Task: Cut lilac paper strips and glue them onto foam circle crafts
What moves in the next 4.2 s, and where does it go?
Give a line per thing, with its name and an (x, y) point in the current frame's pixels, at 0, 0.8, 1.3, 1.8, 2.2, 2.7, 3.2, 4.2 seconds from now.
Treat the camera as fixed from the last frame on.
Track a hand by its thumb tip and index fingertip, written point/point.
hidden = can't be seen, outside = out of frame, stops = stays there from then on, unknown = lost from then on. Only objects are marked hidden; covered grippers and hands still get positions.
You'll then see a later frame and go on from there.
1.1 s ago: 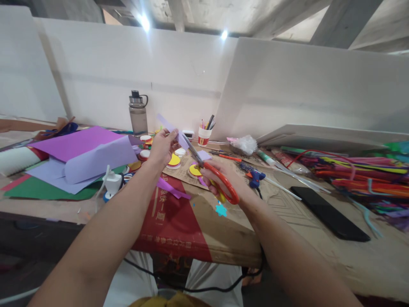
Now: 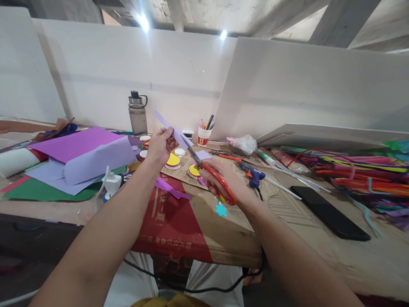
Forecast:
left hand: (174, 127)/(170, 131) (177, 128)/(174, 132) (177, 128)/(174, 131) (181, 130)/(178, 133) stops

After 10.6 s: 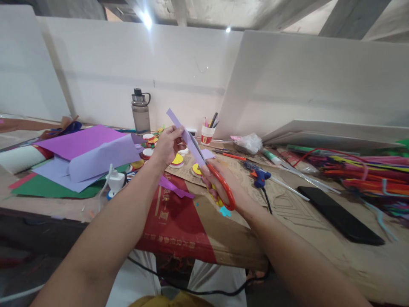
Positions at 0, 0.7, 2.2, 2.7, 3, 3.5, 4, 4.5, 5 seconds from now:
lilac paper strip: (185, 135) (187, 138) (188, 139) (186, 139) (189, 141) (189, 141) (186, 139) (190, 142) (189, 142)

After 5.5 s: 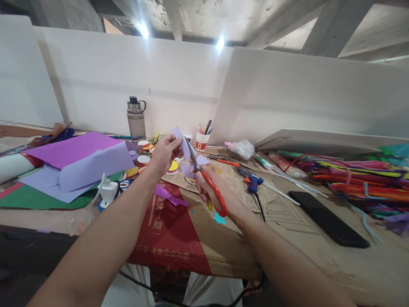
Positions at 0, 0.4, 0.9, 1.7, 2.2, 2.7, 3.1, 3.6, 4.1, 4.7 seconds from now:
lilac paper strip: (185, 148) (185, 150) (184, 150) (184, 152) (186, 154) (187, 156) (187, 155) (185, 157) (188, 158) (189, 159)

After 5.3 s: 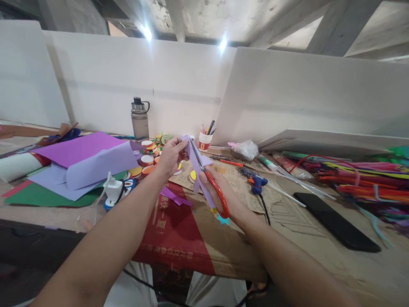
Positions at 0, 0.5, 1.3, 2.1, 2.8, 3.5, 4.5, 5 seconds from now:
red and yellow scissors: (206, 174) (206, 175) (206, 174) (206, 174) (206, 174) (212, 170) (224, 172) (223, 179)
left hand: (190, 140)/(184, 146) (190, 140)/(186, 146) (192, 142)/(185, 147) (192, 143)/(186, 148) (193, 143)/(187, 148) (180, 142)/(179, 143) (177, 138)/(172, 143) (190, 138)/(185, 144)
right hand: (197, 175)/(200, 181) (198, 176)/(201, 182) (199, 175)/(200, 181) (198, 175)/(201, 180) (198, 175)/(203, 181) (206, 165)/(205, 176) (223, 172)/(226, 172) (202, 164)/(197, 162)

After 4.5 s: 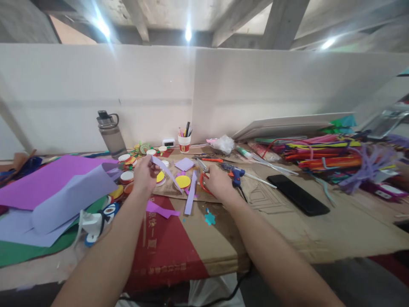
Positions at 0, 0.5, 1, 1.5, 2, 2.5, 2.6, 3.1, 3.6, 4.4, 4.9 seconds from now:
red and yellow scissors: (206, 175) (203, 187) stops
lilac paper strip: (167, 172) (176, 170) (181, 170) (172, 164) (181, 170) (178, 166) (173, 166) (183, 168) (175, 169) (177, 184) (176, 185)
left hand: (153, 154)/(149, 160) (165, 154)/(162, 159) (184, 166)/(183, 168) (174, 160)/(169, 162) (186, 167)/(183, 167) (189, 174)/(186, 163) (188, 171)/(186, 166) (187, 167)/(186, 166) (155, 155)/(147, 152) (187, 173)/(186, 180) (189, 175)/(188, 183)
right hand: (205, 176)/(208, 174) (181, 177)/(177, 174) (186, 176)/(188, 181) (187, 179)/(186, 165) (189, 174)/(188, 171) (193, 169)/(193, 169) (192, 169)/(193, 169) (192, 170)/(192, 170) (193, 171)/(193, 171) (190, 176)/(190, 176) (190, 178)/(190, 177)

